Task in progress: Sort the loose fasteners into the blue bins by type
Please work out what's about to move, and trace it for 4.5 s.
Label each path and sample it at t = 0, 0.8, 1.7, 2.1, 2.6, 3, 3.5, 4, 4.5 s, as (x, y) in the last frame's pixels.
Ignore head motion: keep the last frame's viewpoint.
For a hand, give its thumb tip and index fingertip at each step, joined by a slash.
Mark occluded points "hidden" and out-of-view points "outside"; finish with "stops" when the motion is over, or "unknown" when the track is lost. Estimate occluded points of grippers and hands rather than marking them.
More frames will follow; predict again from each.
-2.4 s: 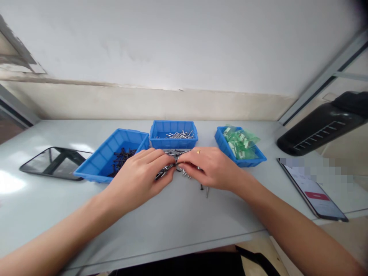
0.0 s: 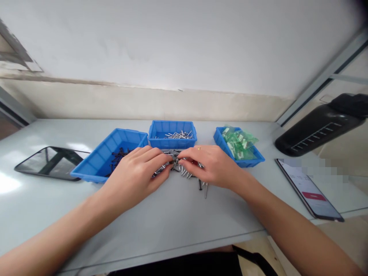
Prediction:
small bunch of black screws: (171, 162) (122, 140) hidden hidden hidden hidden hidden hidden hidden
left hand: (169, 167)/(171, 165) (122, 145)/(115, 156) (166, 172)/(168, 172) (171, 168)/(175, 165) (171, 170)/(176, 160) (171, 170)/(174, 168) stops
right hand: (183, 164)/(178, 161) (183, 169)/(181, 168) (182, 169)/(183, 170) (177, 173)/(178, 177) (179, 167)/(181, 171) (180, 168)/(177, 168) stops

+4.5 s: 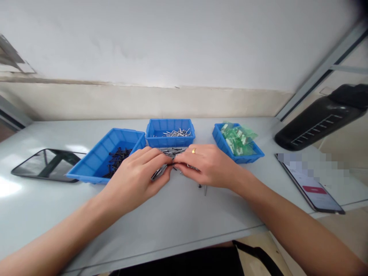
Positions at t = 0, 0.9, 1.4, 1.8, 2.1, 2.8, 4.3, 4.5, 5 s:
right hand: (180, 167)/(177, 168) (180, 168)/(184, 172) (180, 169)/(185, 173) (181, 169)/(186, 174) (181, 169)/(185, 173) (184, 165)/(182, 169) (180, 170)/(184, 174) (182, 169)/(184, 173) (179, 169)/(178, 171)

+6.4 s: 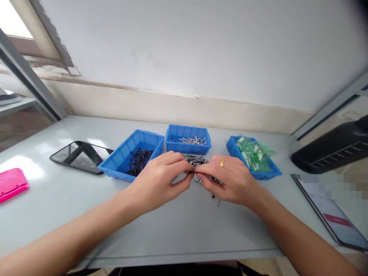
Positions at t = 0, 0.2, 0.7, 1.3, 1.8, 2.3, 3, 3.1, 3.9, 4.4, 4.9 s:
small bunch of black screws: (191, 172) (189, 167) (191, 162) (188, 162) (182, 158) hidden hidden hidden hidden hidden hidden
left hand: (191, 176)/(193, 176) (188, 172)/(190, 168) (188, 170)/(190, 164) (186, 167)/(189, 163) (181, 163)/(180, 159) (155, 146)/(145, 152) (172, 176)/(170, 179) (171, 175)/(171, 180) (187, 174)/(187, 171) (186, 172)/(183, 173) (187, 172)/(187, 171)
right hand: (201, 176)/(197, 174) (204, 168)/(200, 169) (200, 167)/(195, 165) (202, 163)/(199, 165) (201, 164)/(195, 156) (197, 169)/(191, 165) (197, 173)/(192, 173) (196, 175)/(193, 174) (196, 172)/(196, 176) (198, 170)/(194, 170) (197, 171)/(195, 173)

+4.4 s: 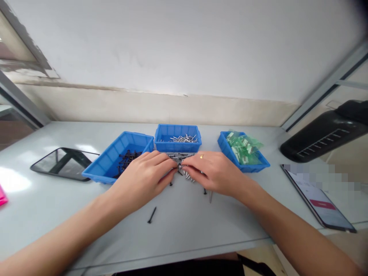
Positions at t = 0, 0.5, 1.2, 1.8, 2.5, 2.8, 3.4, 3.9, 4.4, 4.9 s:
left hand: (175, 171)/(173, 173) (176, 172)/(176, 170) (173, 171)/(173, 170) (173, 172)/(173, 172) (177, 176)/(181, 174) (176, 176)/(178, 174) (174, 170)/(174, 170) (177, 178)/(180, 181) (177, 175)/(179, 178) (177, 173)/(179, 167)
right hand: (186, 169)/(183, 169) (186, 169)/(185, 172) (188, 167)/(185, 168) (191, 165)/(186, 162) (187, 171)/(189, 176) (185, 174)/(189, 179) (190, 168)/(188, 166) (186, 178)/(180, 169) (185, 176)/(182, 173) (192, 166)/(191, 168)

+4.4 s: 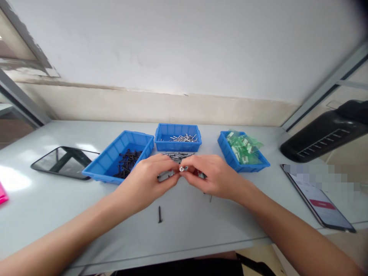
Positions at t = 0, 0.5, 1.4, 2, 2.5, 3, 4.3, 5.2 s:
left hand: (177, 174)/(179, 177) (177, 172)/(179, 167) (175, 171)/(174, 171) (173, 166)/(171, 166) (173, 167)/(171, 166) (174, 167)/(171, 166) (175, 169)/(174, 168) (171, 163)/(170, 162)
right hand: (185, 175)/(182, 172) (192, 165)/(191, 168) (190, 169)/(190, 167) (192, 163)/(189, 160) (192, 165)/(190, 164) (191, 164)/(191, 163) (194, 166)/(191, 168) (194, 160)/(194, 161)

